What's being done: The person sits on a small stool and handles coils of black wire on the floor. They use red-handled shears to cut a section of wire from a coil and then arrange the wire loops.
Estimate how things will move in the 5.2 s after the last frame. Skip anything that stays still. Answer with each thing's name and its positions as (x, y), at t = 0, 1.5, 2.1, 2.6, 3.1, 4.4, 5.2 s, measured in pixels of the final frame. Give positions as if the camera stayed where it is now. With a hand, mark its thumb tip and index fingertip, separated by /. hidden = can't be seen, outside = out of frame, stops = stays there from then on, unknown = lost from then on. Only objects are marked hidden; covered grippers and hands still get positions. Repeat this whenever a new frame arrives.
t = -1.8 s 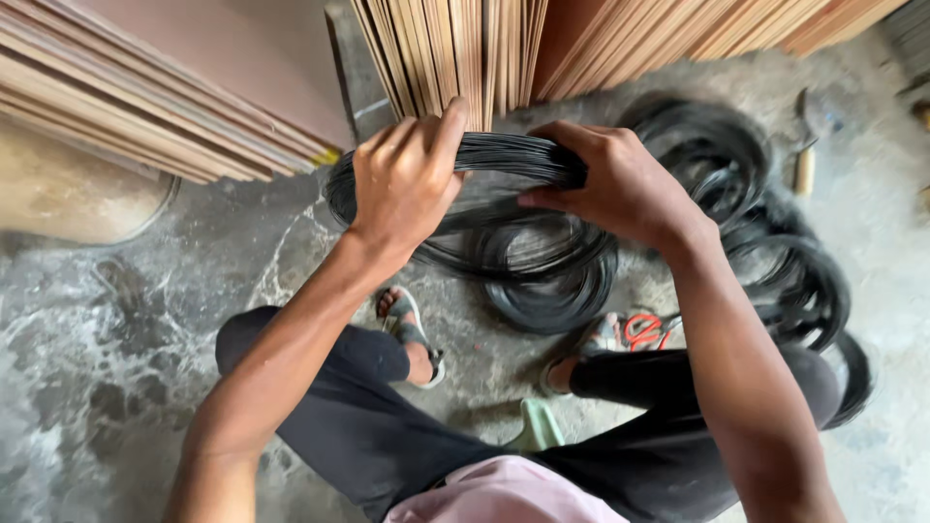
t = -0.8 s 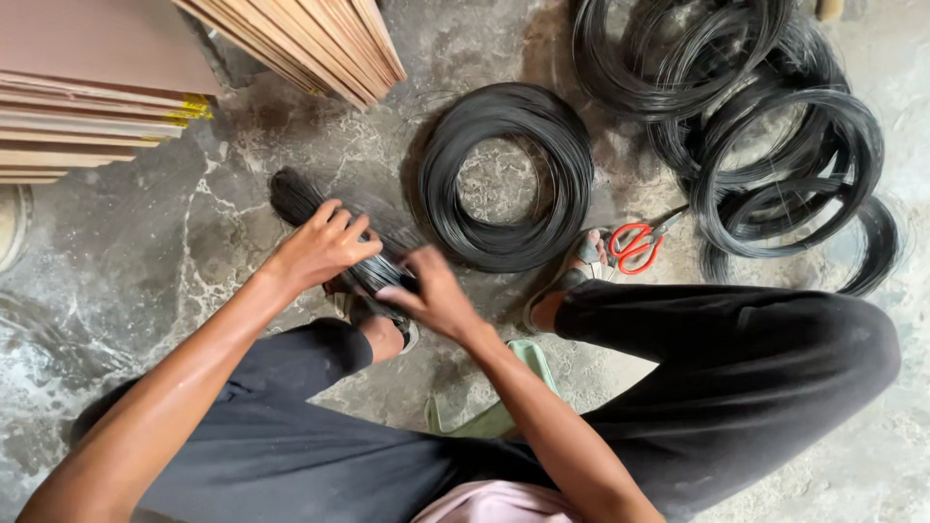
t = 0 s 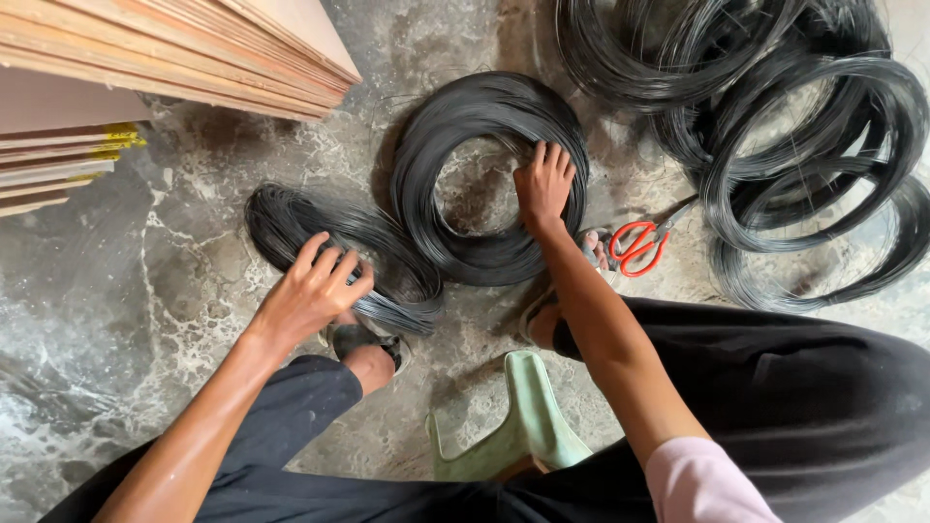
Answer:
loose coil of black wire: (344, 259) (317, 365) (341, 349) (320, 322) (348, 299) (341, 348) (351, 303)
left hand: (357, 270)/(362, 269) (336, 377)/(338, 368) (334, 359)/(329, 355) (334, 336)/(345, 331) (349, 320)/(359, 318) (349, 350)/(352, 346) (351, 330)/(360, 322)
right hand: (531, 171)/(542, 149) (443, 260)/(450, 223) (353, 393)/(355, 386) (531, 180)/(541, 155) (534, 160)/(548, 159) (387, 355)/(396, 359) (532, 160)/(538, 149)

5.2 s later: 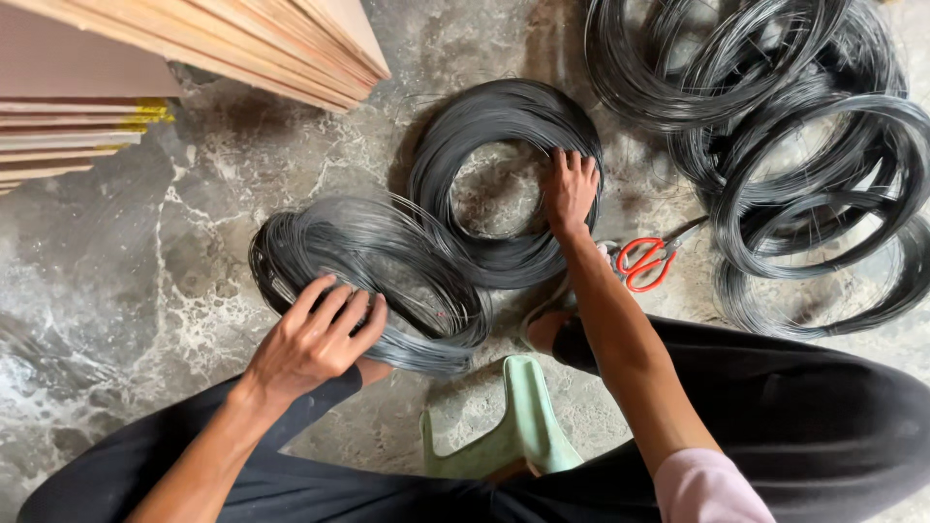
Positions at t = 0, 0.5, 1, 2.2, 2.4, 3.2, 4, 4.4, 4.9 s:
loose coil of black wire: (371, 283) (405, 259) (413, 255) (370, 297) (355, 304) (366, 326) (339, 336) (333, 349) (333, 334)
left hand: (368, 310)/(377, 303) (410, 289)/(412, 286) (416, 281)/(422, 274) (389, 309)/(384, 305) (377, 316)/(375, 313) (368, 338)/(365, 339) (330, 352)/(359, 334) (325, 356)/(340, 346) (319, 350)/(341, 334)
right hand: (550, 166)/(557, 155) (559, 157)/(565, 160) (562, 157)/(566, 155) (444, 284)/(450, 276) (403, 300)/(400, 275) (538, 225)/(621, 188) (362, 375)/(362, 367) (417, 308)/(515, 232) (355, 368)/(341, 337)

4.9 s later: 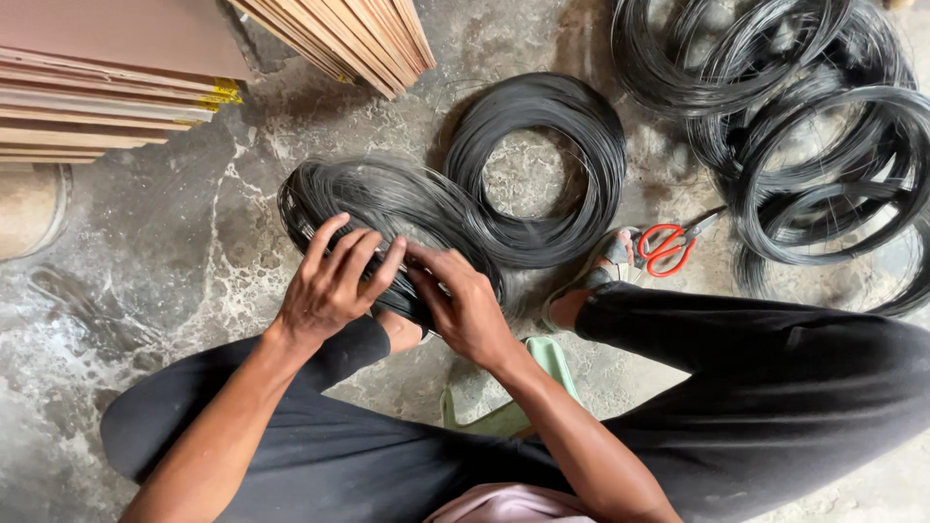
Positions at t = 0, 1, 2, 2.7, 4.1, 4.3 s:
loose coil of black wire: (391, 241) (406, 264) (357, 319) (352, 345) (354, 415) (298, 433)
left hand: (379, 253)/(399, 239) (406, 289)/(408, 276) (335, 302)/(350, 323) (328, 322)/(344, 328) (252, 160)/(244, 101) unknown
right hand: (406, 277)/(397, 246) (393, 338)/(407, 316) (358, 355)/(347, 332) (552, 210)/(555, 202) (328, 462)/(383, 451) (292, 478)/(359, 455)

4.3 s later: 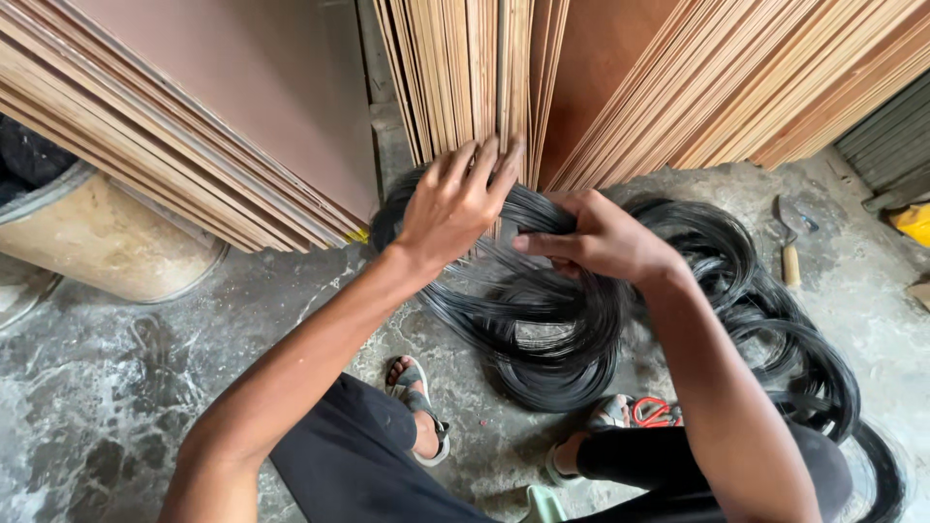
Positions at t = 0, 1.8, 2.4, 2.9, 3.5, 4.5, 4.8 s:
loose coil of black wire: (497, 269) (460, 132) (446, 168) (463, 157) (430, 143) (487, 86) (491, 100)
left hand: (497, 170)/(521, 144) outside (426, 30)/outside (440, 43)/(445, 30) (411, 18)/outside outside outside
right hand: (517, 249)/(534, 251) outside (478, 123)/(493, 76) (488, 118)/(496, 84) outside (548, 7)/(539, 4) (547, 4)/outside

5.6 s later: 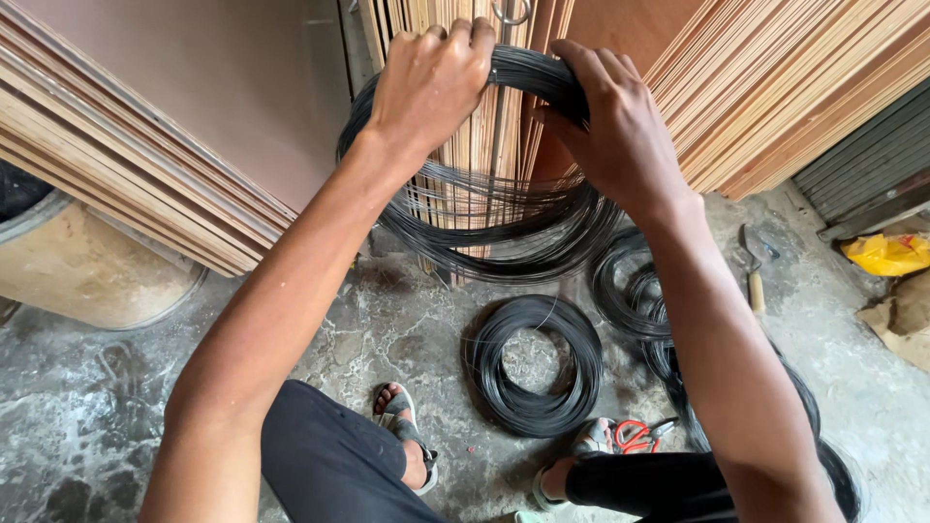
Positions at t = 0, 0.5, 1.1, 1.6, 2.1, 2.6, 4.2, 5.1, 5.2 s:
loose coil of black wire: (482, 164) (480, 155) (506, 139) (503, 134) (496, 132) (480, 145) (502, 161) (490, 287) (489, 300)
left hand: (459, 50)/(479, 19) (448, 64)/(468, 7) (500, 116)/(476, 56) (493, 83)/(507, 18) (444, 71)/outside (462, 44)/outside unknown
right hand: (538, 117)/(553, 48) (535, 99)/(559, 42) (543, 147)/(577, 92) (548, 122)/(587, 62) (519, 55)/outside (520, 72)/(530, 28) (551, 5)/(574, 21) (524, 266)/(544, 259) (501, 284)/(520, 275)

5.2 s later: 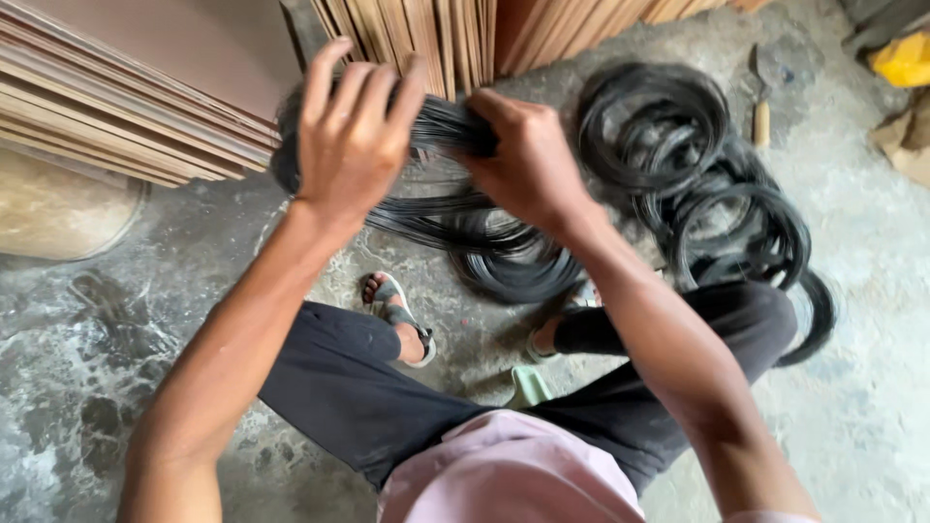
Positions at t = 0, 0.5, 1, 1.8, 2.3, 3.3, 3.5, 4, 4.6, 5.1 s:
loose coil of black wire: (429, 167) (430, 231) (420, 244) (413, 231) (381, 259) (373, 256) (373, 253) (379, 242) stops
left hand: (406, 69)/(422, 58) (422, 177)/(415, 169) (411, 216)/(408, 215) (386, 233)/(388, 233) (322, 277)/(325, 275) (322, 270)/(323, 264) (326, 270)/(327, 264) (313, 269)/(346, 258) (469, 255)/(472, 254) (496, 251)/(496, 244)
right hand: (443, 144)/(465, 128) (467, 244)/(479, 190) (491, 281)/(506, 250) (391, 269)/(393, 260) (345, 308)/(355, 288) (494, 279)/(494, 278) (488, 275)/(488, 274) (477, 282)/(476, 282) (468, 271)/(463, 265) (620, 309)/(628, 312)

